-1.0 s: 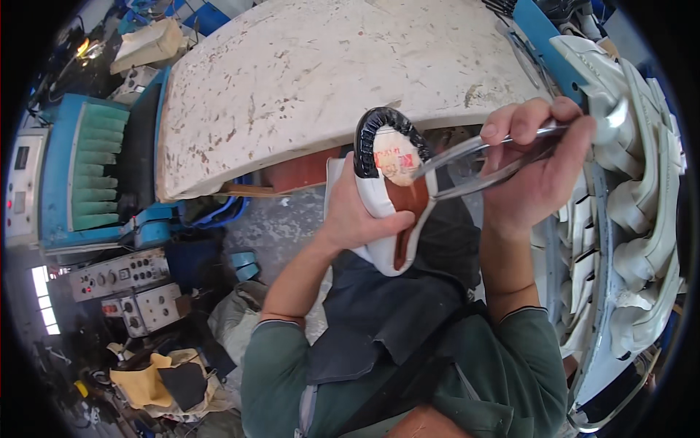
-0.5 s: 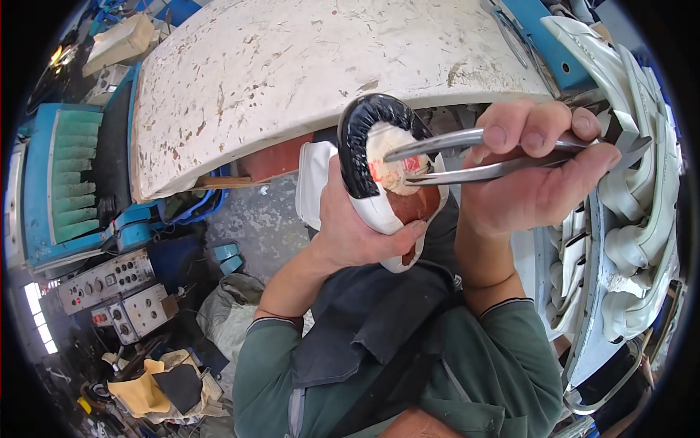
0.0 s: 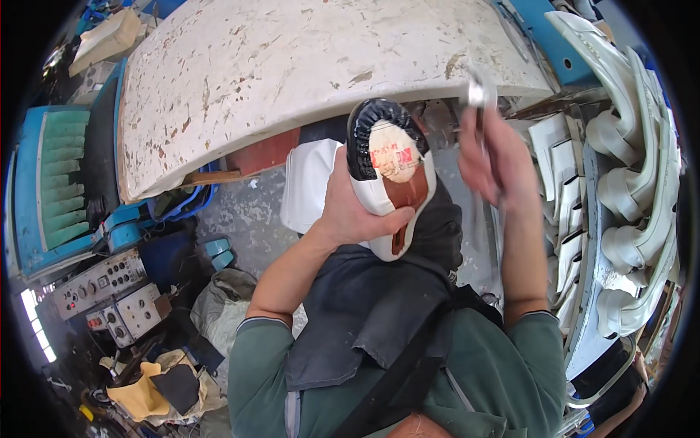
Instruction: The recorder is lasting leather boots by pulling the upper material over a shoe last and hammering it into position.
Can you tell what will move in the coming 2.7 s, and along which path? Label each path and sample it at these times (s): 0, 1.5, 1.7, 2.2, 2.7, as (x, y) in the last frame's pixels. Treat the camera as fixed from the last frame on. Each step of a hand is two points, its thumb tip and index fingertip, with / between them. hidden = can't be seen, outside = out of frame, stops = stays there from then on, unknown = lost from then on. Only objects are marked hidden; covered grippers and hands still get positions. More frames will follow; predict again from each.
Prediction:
white shoe with black toe cap on a last: (392, 178) (382, 185) (371, 180) (349, 163) (336, 165)
metal lasting pliers: (483, 131) (478, 156) (434, 187) (453, 203) (443, 17)
left hand: (407, 212)/(373, 143) (403, 216)/(365, 151) (396, 216)/(348, 150) (386, 187)/(332, 128) (336, 172)/(308, 99)
right hand: (484, 119)/(460, 141) (455, 161)/(462, 165) (437, 197)/(446, 180) (427, 218)/(435, 197) (432, 37)/(450, 45)

